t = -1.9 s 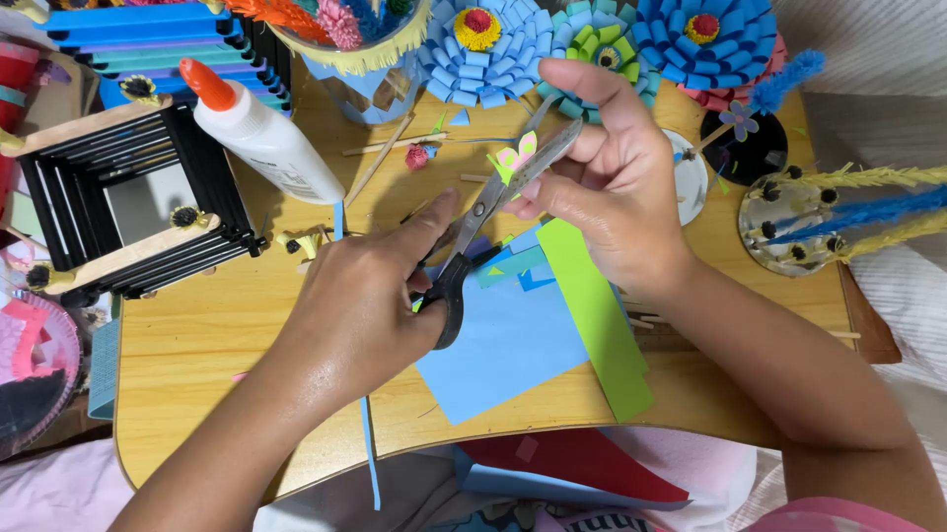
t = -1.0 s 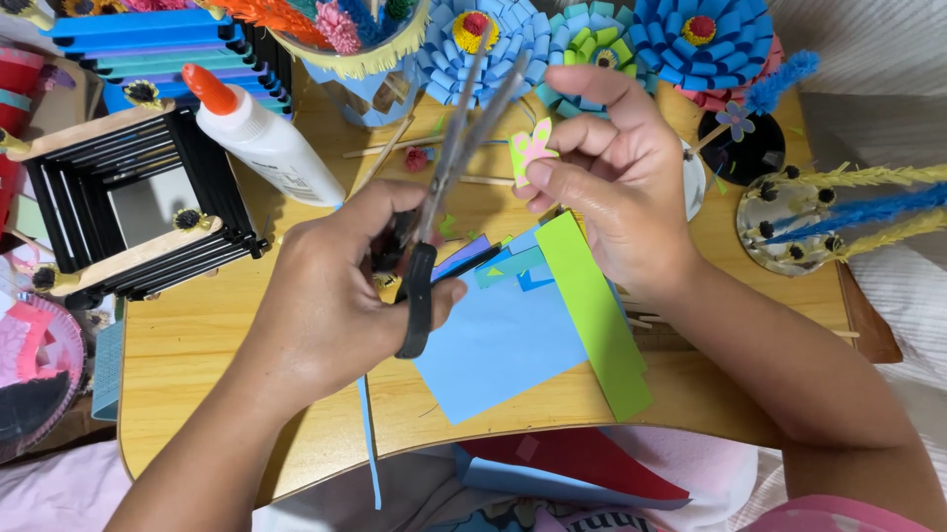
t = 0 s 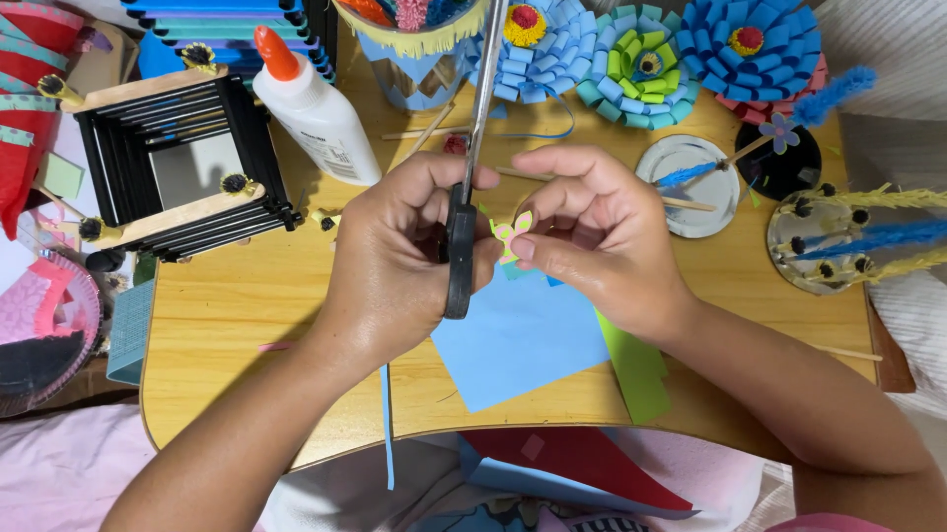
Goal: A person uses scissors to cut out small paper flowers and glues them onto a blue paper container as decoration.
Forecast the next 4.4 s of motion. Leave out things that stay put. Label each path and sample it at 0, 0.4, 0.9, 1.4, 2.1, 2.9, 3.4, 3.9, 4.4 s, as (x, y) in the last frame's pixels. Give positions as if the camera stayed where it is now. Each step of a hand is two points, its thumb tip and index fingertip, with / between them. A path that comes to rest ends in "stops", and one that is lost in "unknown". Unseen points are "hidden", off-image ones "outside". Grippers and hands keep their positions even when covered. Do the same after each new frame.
black-handled scissors: (472, 163) (455, 151) (471, 159) (477, 150) (514, 203) (520, 205) (519, 206) (516, 209) (492, 195)
small pink and green paper flower: (512, 236) (556, 183) (525, 214) (572, 169) (617, 137) (601, 148) (598, 149) (592, 151) (607, 127)
left hand: (502, 250)/(491, 184) (482, 235)/(471, 173) (508, 243)/(490, 175) (505, 250)/(470, 160) (450, 286)/(495, 210) (456, 290)/(501, 212) (456, 291)/(504, 213) (447, 290)/(508, 226) (435, 289)/(474, 208)
right hand: (510, 246)/(519, 167) (558, 190)/(586, 113) (529, 224)/(547, 156) (555, 189)/(590, 111) (597, 154)/(646, 61) (575, 174)/(616, 85) (570, 176)/(612, 84) (566, 177)/(611, 81) (592, 146)/(634, 65)

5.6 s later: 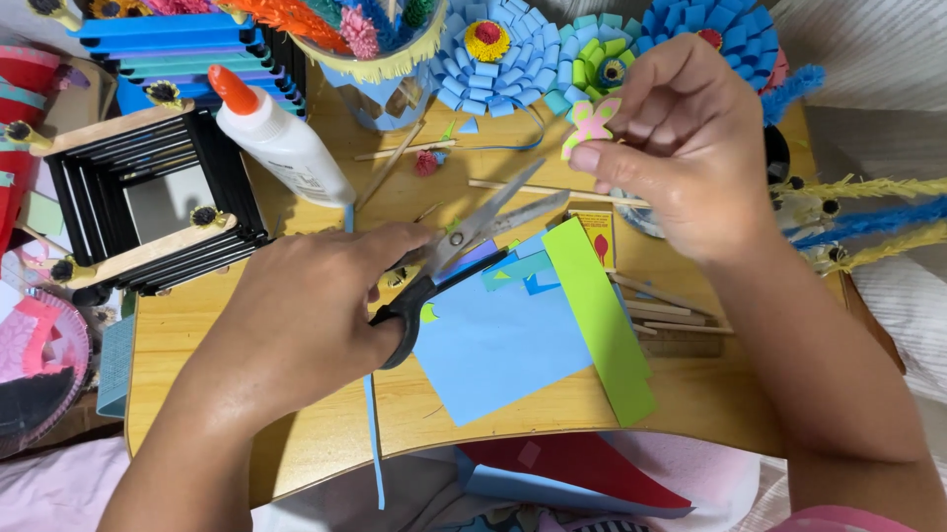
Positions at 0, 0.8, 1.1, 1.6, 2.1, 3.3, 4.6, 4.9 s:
black-handled scissors: (456, 241) (474, 269) (478, 269) (481, 267) (482, 270) (453, 235) (467, 243) (467, 244)
small pink and green paper flower: (589, 127) (532, 221) (526, 227) (519, 232) (517, 237) (546, 164) (523, 193) (523, 193)
left hand: (378, 328)/(427, 239) (379, 327)/(457, 245) (385, 324)/(459, 243) (395, 329)/(461, 241) (397, 330)/(462, 242) (366, 315)/(434, 222) (383, 320)/(443, 225) (382, 321)/(444, 225)
right hand: (570, 151)/(628, 114) (543, 208)/(524, 219) (544, 213)/(520, 228) (533, 222)/(515, 237) (533, 229)/(512, 243) (555, 197)/(546, 147) (541, 219)/(516, 180) (541, 221)/(516, 184)

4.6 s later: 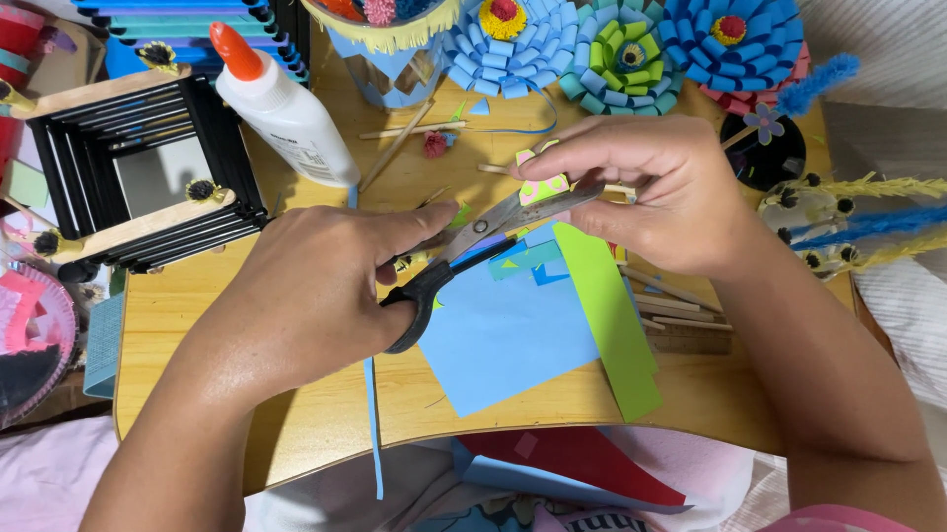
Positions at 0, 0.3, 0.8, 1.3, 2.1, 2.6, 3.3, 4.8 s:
right hand: (557, 205)/(534, 164) (557, 208)/(534, 167) (557, 211)/(533, 171) (555, 217)/(530, 177) (555, 216)/(540, 185) (566, 208)/(542, 177) (554, 191)/(549, 164) (551, 196)/(542, 161)

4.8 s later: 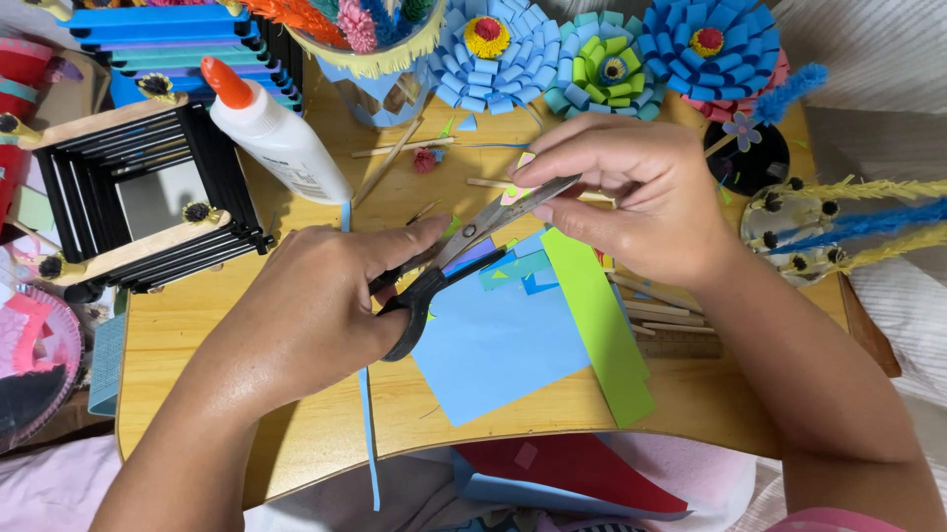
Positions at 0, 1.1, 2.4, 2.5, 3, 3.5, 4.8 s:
black-handled scissors: (466, 232) (469, 228) (470, 228) (469, 228) (466, 226) (474, 219) (486, 214)
small pink and green paper flower: (519, 182) (518, 180) (517, 179) (516, 179) (521, 174) (552, 143) (541, 155)
left hand: (387, 313)/(447, 219) (391, 313)/(451, 220) (396, 315)/(454, 224) (401, 312)/(452, 224) (394, 315)/(449, 212) (408, 310)/(458, 209) (432, 303)/(468, 199)
right hand: (532, 208)/(521, 175) (532, 197)/(523, 168) (525, 195)/(524, 166) (523, 196)/(522, 167) (530, 188)/(529, 158) (556, 160)/(607, 45) (540, 171)/(614, 58)

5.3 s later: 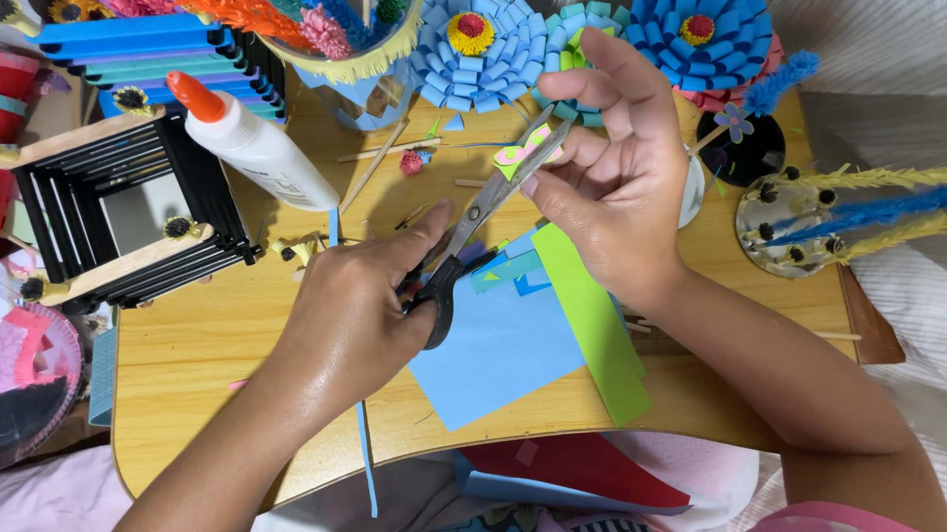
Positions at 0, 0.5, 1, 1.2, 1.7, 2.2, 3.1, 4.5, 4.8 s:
black-handled scissors: (472, 217) (469, 219) (420, 214) (391, 173) (397, 168) (401, 169) (445, 185) (473, 214) (473, 214)
small pink and green paper flower: (522, 155) (521, 157) (535, 149) (504, 183) (467, 234) (464, 243) (555, 128) (533, 151) (532, 149)
left hand: (418, 307)/(450, 204) (407, 306)/(447, 208) (415, 320)/(416, 251) (453, 265)/(417, 191) (454, 254)/(430, 190) (451, 253)/(428, 190) (411, 288)/(435, 186) (422, 312)/(460, 202) (421, 312)/(459, 201)
right hand: (520, 171)/(592, 50) (523, 176)/(589, 45) (531, 166)/(589, 40) (499, 203)/(541, 82) (463, 255)/(479, 142) (465, 245)/(467, 161) (556, 139)/(601, 34) (542, 163)/(620, 31) (540, 161)/(623, 31)

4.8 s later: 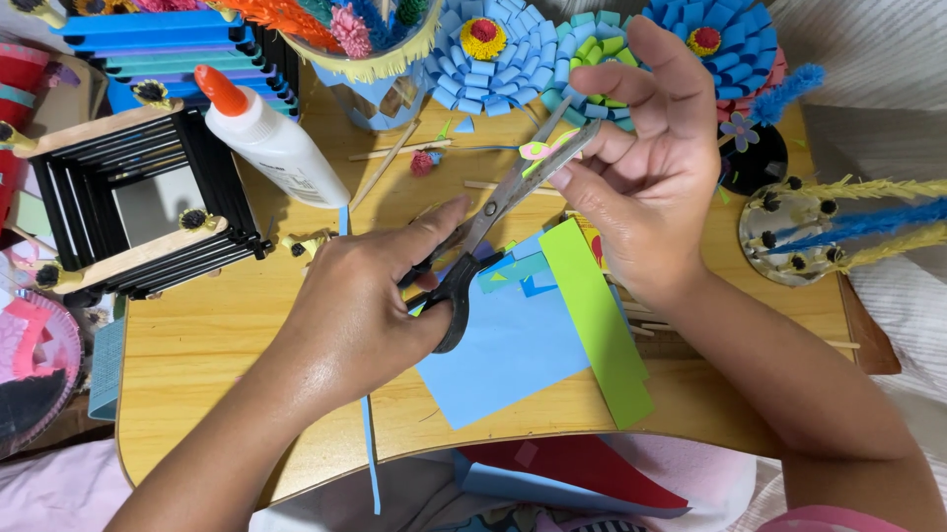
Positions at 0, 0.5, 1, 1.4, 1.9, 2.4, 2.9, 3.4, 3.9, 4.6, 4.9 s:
black-handled scissors: (487, 213) (488, 213) (487, 214) (486, 215) (465, 224) (463, 231) (479, 232) (484, 230) (485, 230) (467, 230) (475, 231)
small pink and green paper flower: (547, 151) (546, 150) (546, 151) (545, 153) (563, 139) (548, 164) (516, 199) (512, 201) (512, 205) (561, 151) (592, 116)
left hand: (433, 308)/(473, 200) (430, 305)/(472, 204) (431, 301)/(470, 205) (424, 302)/(465, 208) (408, 319)/(446, 213) (392, 322)/(450, 221) (415, 318)/(462, 223) (422, 317)/(467, 217) (424, 319)/(468, 216) (404, 324)/(449, 230) (415, 325)/(457, 232)
right hand: (554, 163)/(640, 39) (556, 160)/(640, 36) (554, 161)/(639, 34) (552, 163)/(639, 27) (571, 149)/(608, 123) (563, 181)/(557, 149) (536, 205)/(529, 185) (525, 210)/(524, 187) (524, 214)/(522, 191) (559, 169)/(567, 127) (585, 132)/(602, 91)

